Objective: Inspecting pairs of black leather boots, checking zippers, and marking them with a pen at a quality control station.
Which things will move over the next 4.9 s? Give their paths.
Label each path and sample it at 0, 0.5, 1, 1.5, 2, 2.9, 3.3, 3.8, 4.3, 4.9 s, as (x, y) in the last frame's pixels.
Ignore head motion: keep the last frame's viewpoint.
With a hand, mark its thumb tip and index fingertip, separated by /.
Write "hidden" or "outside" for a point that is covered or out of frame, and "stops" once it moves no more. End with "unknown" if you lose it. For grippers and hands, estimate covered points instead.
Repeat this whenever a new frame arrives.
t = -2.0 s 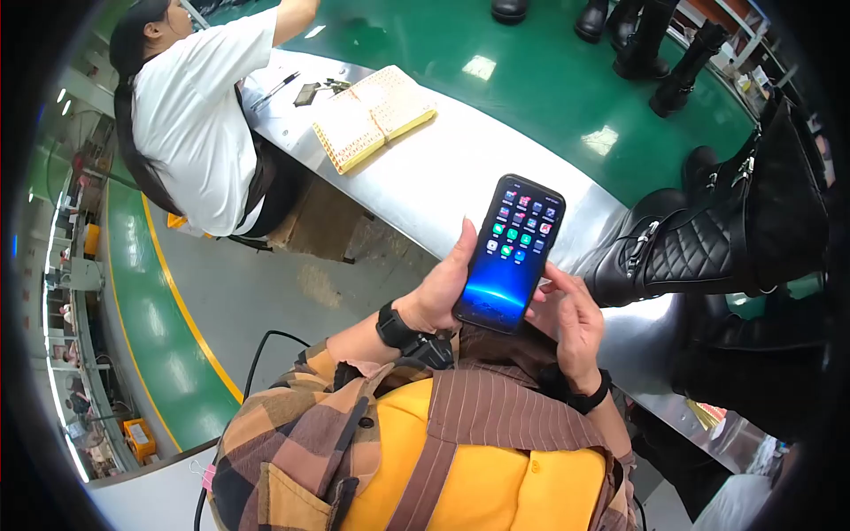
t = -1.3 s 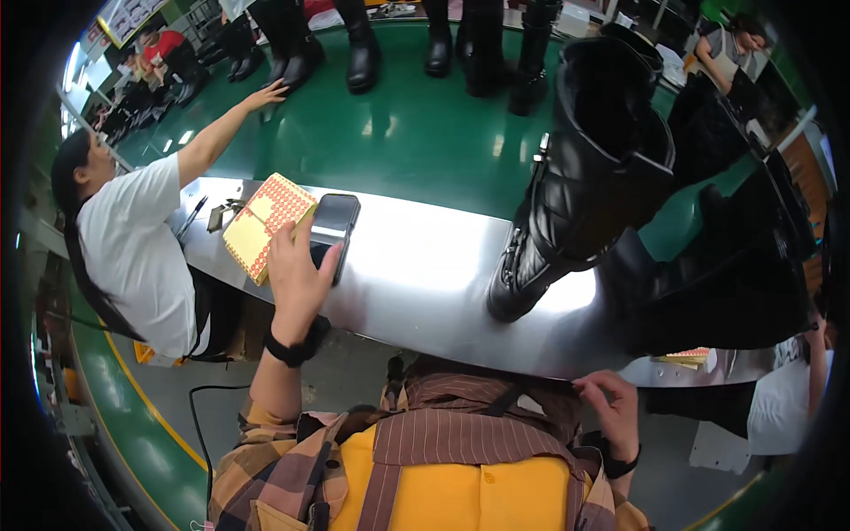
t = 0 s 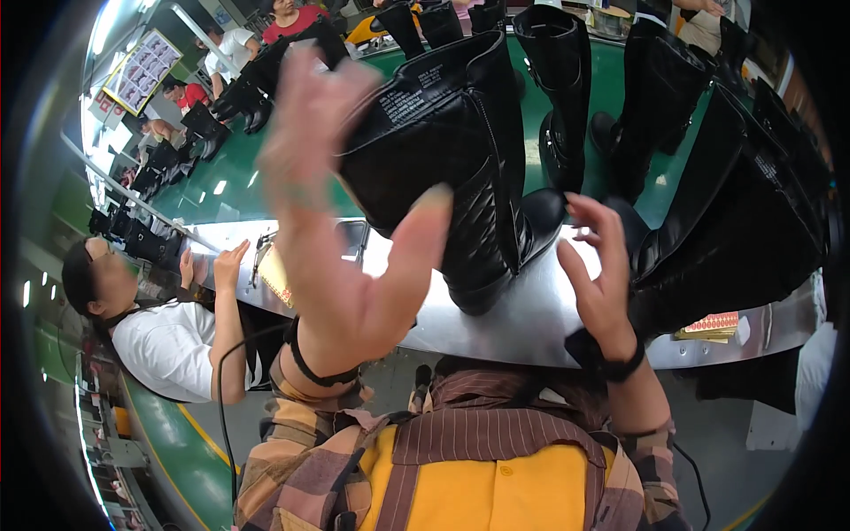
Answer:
tall black quilted boot: (458, 179) (462, 235) (496, 237) (518, 207) (482, 181) (459, 190) (431, 183) (440, 199) stops
tall black quilted boot: (717, 226) (717, 226) (717, 226) (717, 226) (717, 226) (717, 226) (717, 226) (709, 220) (695, 218) (713, 212)
left hand: (437, 224)/(342, 103) (393, 389)/(413, 365) (417, 380)/(417, 351) (535, 263)/(284, 144) (461, 194)/(377, 146) (487, 307)/(465, 277) (487, 303)/(457, 269) (531, 332)/(531, 313) (600, 290)/(597, 297) (667, 226)/(684, 244)
right hand: (560, 248)/(574, 206) (534, 206)/(536, 228) (569, 205)/(559, 246) (582, 231)/(570, 267) (531, 254)/(532, 234) (535, 215)/(529, 259) (612, 311)/(637, 301) (655, 292)/(659, 285) (624, 308)/(634, 291) (611, 311)/(622, 294)

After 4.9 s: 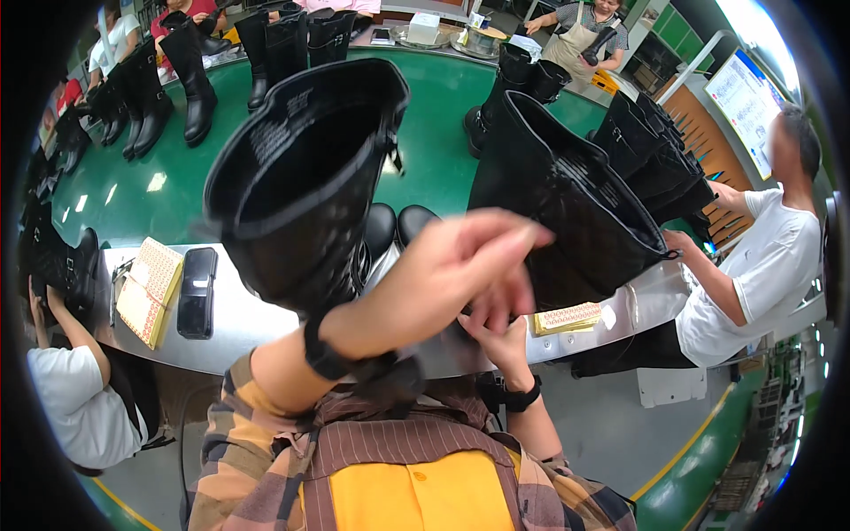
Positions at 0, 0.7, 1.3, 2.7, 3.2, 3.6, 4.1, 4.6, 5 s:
tall black quilted boot: (308, 199) (307, 208) (291, 254) (499, 225) (460, 235) (386, 104) (354, 102) (349, 111) (347, 122)
tall black quilted boot: (564, 219) (529, 225) (507, 255) (632, 227) (580, 225) (513, 120) (446, 104) (435, 112) (437, 120)
left hand: (515, 243)/(534, 256) (351, 327)/(337, 289) (355, 299)/(379, 274) (342, 209)/(352, 191) (345, 208)/(383, 210) (315, 199)/(353, 188) (311, 197)/(342, 186) (309, 195)/(337, 184) (308, 195)/(335, 184)
right hand: (464, 318)/(473, 301) (460, 323)/(467, 289) (481, 302)/(450, 286) (477, 207)/(445, 204) (480, 222)/(451, 216) (479, 206)/(438, 195) (478, 206)/(450, 195) stops

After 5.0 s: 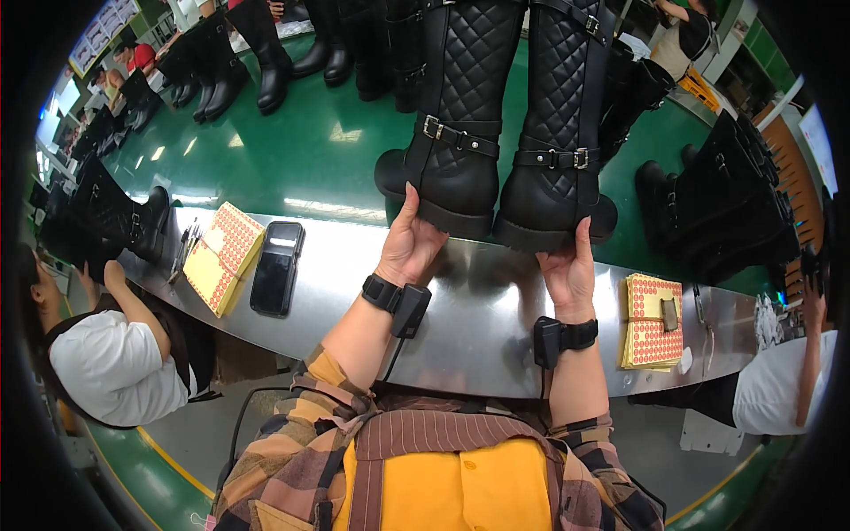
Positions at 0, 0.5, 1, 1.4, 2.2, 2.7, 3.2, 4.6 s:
tall black quilted boot: (458, 113) (470, 80) (487, 120) (599, 251) (505, 18) (523, 53) stops
tall black quilted boot: (560, 126) (565, 93) (633, 187) (613, 369) (486, 38) (486, 48) stops
black quilted buckle boot: (595, 96) (595, 96) (595, 96) (595, 96) (595, 96) (595, 96) (595, 96) (447, 197)
black quilted buckle boot: (635, 106) (635, 106) (635, 106) (635, 106) (635, 106) (635, 106) (635, 106) (635, 272)
left hand: (406, 185)/(436, 175) (408, 192)/(447, 185) (432, 203)/(469, 192) (507, 251)/(533, 265) (463, 241)/(476, 242) (466, 246)/(479, 247) (468, 240)/(480, 243) (471, 274)/(471, 267)
right hand: (588, 220)/(563, 206) (585, 227)/(554, 208) (544, 255)/(556, 218) (580, 292)/(568, 245) (493, 68)/(526, 51) (479, 146)/(490, 121) (600, 62)/(620, 36) (595, 314)/(600, 306)

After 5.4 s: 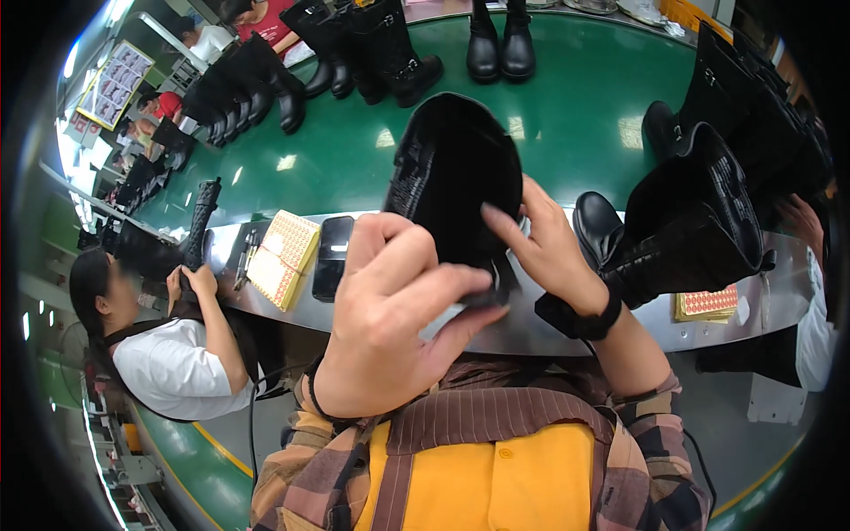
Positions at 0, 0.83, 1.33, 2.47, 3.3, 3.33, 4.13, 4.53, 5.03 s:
black quilted buckle boot: (454, 192) (456, 210) (477, 206) (445, 198) (462, 205) (457, 205) (457, 202) (477, 200) (477, 200)
left hand: (473, 314)/(472, 275) (328, 212)/(326, 164) (422, 171)/(414, 108) (497, 289)/(484, 262) (477, 279)/(400, 213) (469, 276)/(379, 206) (505, 285)/(472, 249) (497, 287)/(442, 254) (606, 287)/(594, 274)
right hand: (496, 206)/(501, 175) (514, 163)/(543, 215) (531, 167)/(553, 222) (510, 278)/(514, 291) (504, 224)/(510, 257) (503, 227)/(508, 259) (525, 205)/(526, 249) (676, 295)/(727, 266) (698, 284)/(769, 249)

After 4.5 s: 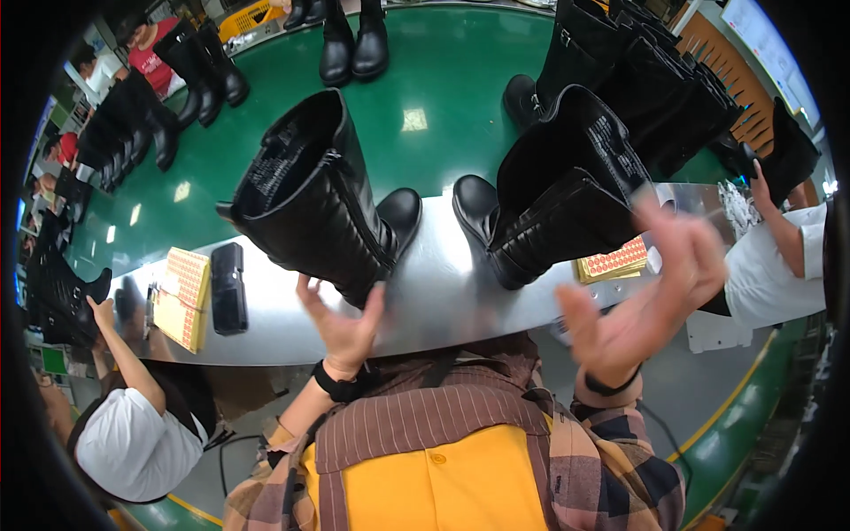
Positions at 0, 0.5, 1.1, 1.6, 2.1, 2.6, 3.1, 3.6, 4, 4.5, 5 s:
black quilted buckle boot: (323, 206) (323, 206) (323, 206) (323, 206) (301, 235) (319, 247) (291, 246) (478, 302) (434, 204) (357, 97) (368, 97)
black quilted buckle boot: (558, 192) (561, 192) (569, 187) (562, 190) (543, 215) (533, 214) (559, 210) (562, 272) (557, 205) (438, 85) (438, 82)
left hand: (372, 291)/(307, 268) (493, 268)/(478, 257) (515, 251)/(510, 273) (430, 325)/(407, 333) (386, 264)/(381, 240) (371, 256)/(397, 239) (394, 276)/(398, 242) (366, 217)/(410, 205) (356, 176)/(400, 167) (340, 176)/(371, 162) (344, 175)/(375, 165)
right hand: (551, 267)/(610, 223) (589, 247)/(671, 195) (510, 277)/(517, 252) (513, 282)/(517, 244) (500, 249)/(487, 233) (514, 245)/(483, 233) (498, 269)/(477, 251) (498, 230)/(473, 198) (482, 165)/(452, 153) (491, 162)/(465, 157) (492, 160)/(469, 155)

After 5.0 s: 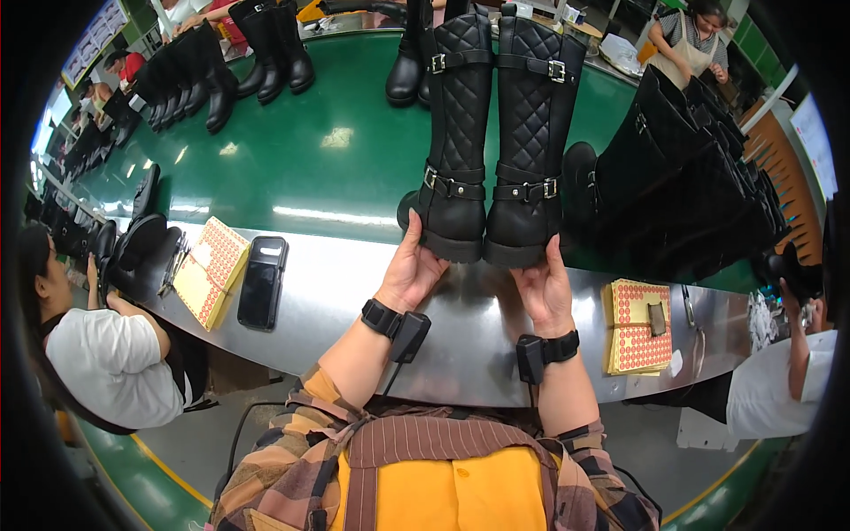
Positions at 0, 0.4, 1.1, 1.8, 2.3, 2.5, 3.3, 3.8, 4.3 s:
black quilted buckle boot: (456, 139) (455, 140) (446, 136) (448, 149) (427, 151) (434, 156) (450, 161) stops
black quilted buckle boot: (529, 146) (533, 148) (545, 146) (537, 267) (518, 307) (461, 358) stops
left hand: (409, 209)/(440, 205) (410, 213)/(439, 205) (404, 212)/(429, 201) (404, 207)/(453, 202) (403, 213)/(446, 226) (404, 215)/(448, 230) (410, 215)/(448, 233) stops
right hand: (556, 237)/(534, 223) (557, 239)/(535, 226) (552, 241)/(551, 223) (616, 313)/(591, 296) (602, 321)/(577, 311) (560, 310)/(572, 285) (506, 212)/(499, 188) (667, 315)/(667, 302) (630, 318)/(638, 307)

